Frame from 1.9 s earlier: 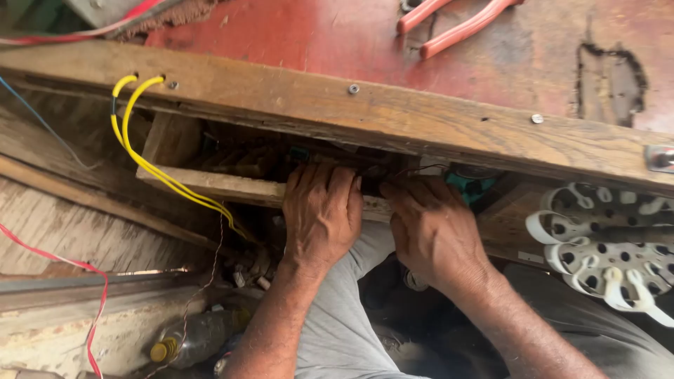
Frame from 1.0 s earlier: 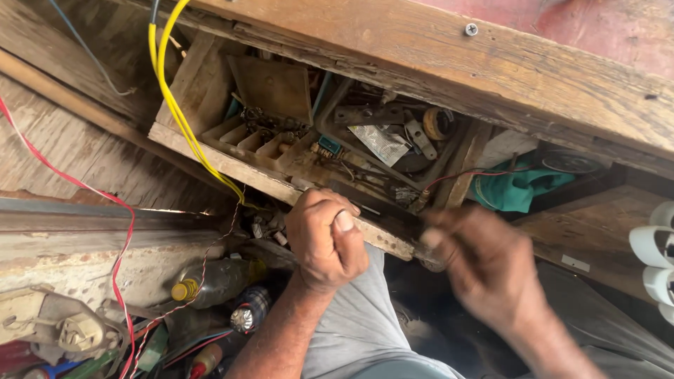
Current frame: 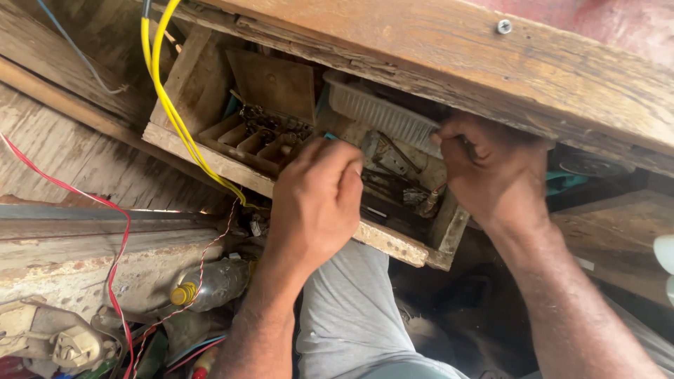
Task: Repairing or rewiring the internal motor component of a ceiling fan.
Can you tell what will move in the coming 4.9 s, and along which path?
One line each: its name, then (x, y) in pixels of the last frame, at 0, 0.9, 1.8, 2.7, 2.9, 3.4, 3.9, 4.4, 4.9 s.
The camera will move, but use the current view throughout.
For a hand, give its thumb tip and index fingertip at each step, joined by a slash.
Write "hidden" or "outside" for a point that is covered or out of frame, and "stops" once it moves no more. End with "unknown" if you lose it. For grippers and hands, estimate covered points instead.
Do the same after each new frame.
wooden drawer: (311, 158) (311, 158) (311, 158) (311, 158) (311, 158) (311, 158) (311, 158) (325, 166) (315, 153)
white plastic basket of small parts: (388, 114) (401, 118) (405, 123) (409, 116) (408, 115) (409, 118) (406, 116) (407, 139) (407, 139)
razor blade: hidden hidden hidden hidden hidden hidden (407, 181) (438, 190) (444, 184)
left hand: (353, 165)/(355, 163) (402, 177)/(388, 161) (396, 154)/(372, 158) (394, 142)/(366, 131) (392, 141)/(365, 132) (390, 139)/(367, 131) (388, 145)/(369, 141) (374, 158)/(350, 157) (354, 170)/(338, 183)
right hand: (456, 130)/(445, 140) (452, 154)/(450, 158) (460, 158)/(455, 159) (401, 168)/(400, 163) (399, 169)/(404, 160) (405, 193)/(402, 176) (428, 194)/(438, 187) (479, 203)/(456, 184) (455, 187)/(455, 175)

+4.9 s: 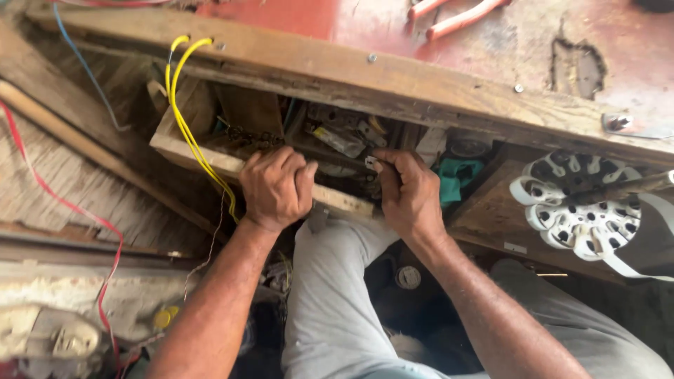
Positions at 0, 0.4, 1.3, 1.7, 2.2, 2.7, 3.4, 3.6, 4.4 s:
wooden drawer: (282, 153) (291, 123) (313, 148) stops
razor blade: (373, 163) (436, 185) (653, 234) (609, 231) (573, 224) (554, 222) (492, 287) (487, 292) (487, 276)
thin copper wire: hidden hidden (626, 163) (614, 205) (553, 232) (538, 235) (502, 259) (499, 266) (513, 254)
left hand: (310, 161)/(301, 175) (330, 110)/(328, 97) (609, 163)/(607, 159) (579, 258)/(580, 255) (495, 265)/(495, 261) (479, 278)/(478, 276) (475, 287)/(473, 286) (476, 288)/(474, 287) (482, 303)/(483, 305)
right hand: (380, 164)/(379, 156) (435, 183)/(434, 173) (657, 246)/outside (612, 236)/(612, 231) (572, 234)/(577, 226) (555, 231)/(559, 225) (504, 291)/(506, 285) (496, 301)/(497, 292) (495, 286)/(498, 281)

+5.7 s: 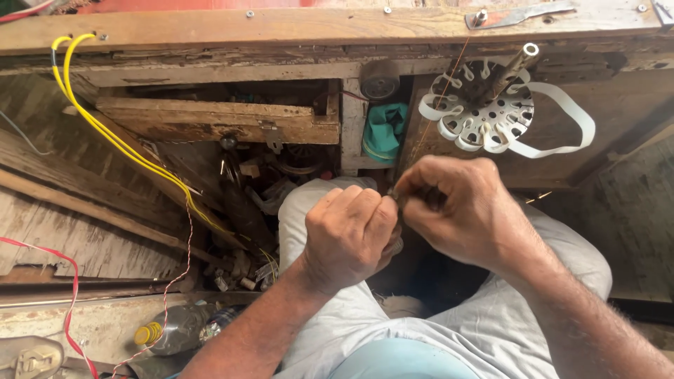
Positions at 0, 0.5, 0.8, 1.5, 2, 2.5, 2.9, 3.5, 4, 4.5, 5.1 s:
razor blade: (393, 196) (392, 191) (396, 188) (405, 193) (414, 216) (406, 200) (426, 205) (480, 100) (532, 0) (462, 35) hidden
thin copper wire: (413, 153) (412, 150) (417, 152) (415, 155) (422, 170) (425, 165) (431, 141) (464, 47) (461, 42) (459, 46) (456, 47)
left hand: (396, 207)/(390, 204) (387, 202)/(385, 200) (396, 205)/(387, 204) (396, 211)/(395, 213) (402, 220)/(402, 221) (407, 225)/(404, 222) (400, 226)/(403, 224) (450, 62)/(450, 65) (453, 55)/(454, 58) (454, 53)/(453, 57) (451, 64)/(452, 47)
right hand: (415, 194)/(407, 183) (409, 189)/(408, 183) (410, 189)/(404, 179) (416, 197)/(413, 195) (412, 221)/(428, 222) (428, 206)/(443, 204) (425, 182)/(418, 181) (486, 191)/(476, 162) (532, 14)/outside (470, 43)/(467, 36) (469, 42)/(470, 32)

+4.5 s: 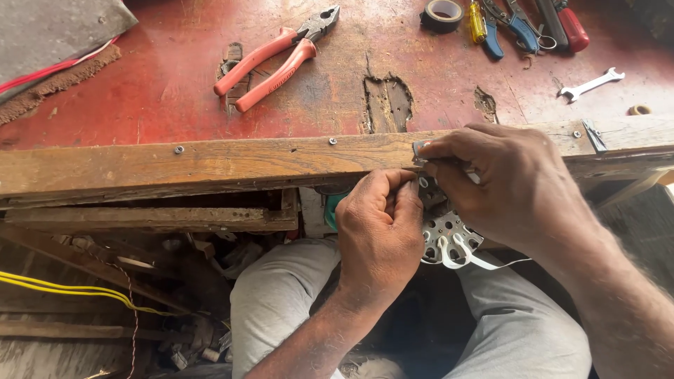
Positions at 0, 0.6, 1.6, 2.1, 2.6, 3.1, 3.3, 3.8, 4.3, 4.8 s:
razor blade: (421, 160) hidden hidden hidden hidden hidden hidden (491, 76) (483, 71) (483, 71)
thin copper wire: (419, 171) (416, 172) (429, 178) (433, 163) (434, 162) (435, 166) (430, 166) (427, 165) (424, 165) (411, 187)
left hand: (415, 181)/(414, 183) (412, 195)/(412, 179) (415, 187)/(419, 184) (422, 176)/(427, 178) (428, 175)/(433, 179) (426, 183)/(427, 179) (421, 185)/(424, 179) (415, 185)/(416, 182) (415, 183)/(417, 180) (398, 190)/(405, 193)
right hand: (431, 167)/(427, 157) (430, 164)/(430, 152) (442, 162)/(435, 148) (462, 155)/(450, 137) (446, 170)/(443, 163) (446, 177)/(447, 171) (444, 162)/(453, 163) (491, 87)/(506, 51) (451, 134)/(464, 129) (551, 121)/(536, 122)

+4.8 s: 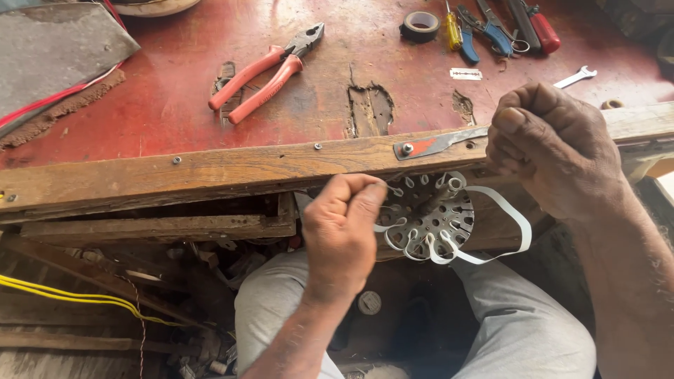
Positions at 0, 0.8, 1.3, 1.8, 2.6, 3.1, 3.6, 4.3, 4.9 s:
thin copper wire: (392, 181) (367, 210) (373, 209) (373, 200) (359, 209) (360, 206) (339, 232) (341, 215) (351, 211)
left hand: (379, 185)/(386, 188) (345, 251)/(349, 254) (355, 259)/(360, 263) (358, 258)/(365, 258) (334, 257)/(342, 258) (331, 250)/(337, 252) (327, 251)/(334, 249) (323, 232)/(325, 223) (345, 221)/(345, 219)
right hand: (515, 113)/(503, 114) (389, 157)/(403, 149) (393, 152)/(407, 146) (378, 345)/(376, 286) (380, 269)/(367, 245) (389, 287)/(385, 271) (355, 232)/(355, 214) (359, 226)/(352, 200) (355, 204)/(354, 199)

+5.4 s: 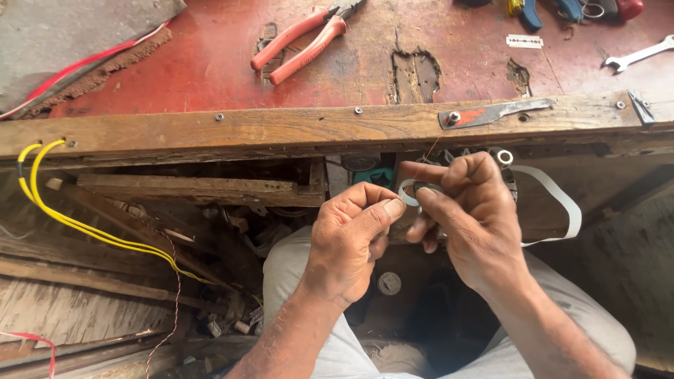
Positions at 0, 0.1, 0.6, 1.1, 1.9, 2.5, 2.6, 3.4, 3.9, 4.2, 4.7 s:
thin copper wire: (419, 168) (420, 169) (417, 175) (421, 176) (405, 202) (420, 168) (418, 167) (421, 165) (408, 204) (424, 160) (407, 206)
right hand: (431, 191)/(452, 180) (426, 189)/(449, 174) (418, 202)/(448, 218) (428, 174)/(449, 176) (409, 186)/(409, 177) (423, 200)/(451, 192) (419, 196)/(449, 205) (421, 191)/(446, 177) (406, 178)/(419, 177) (424, 191)/(442, 174) (421, 187)/(432, 196)

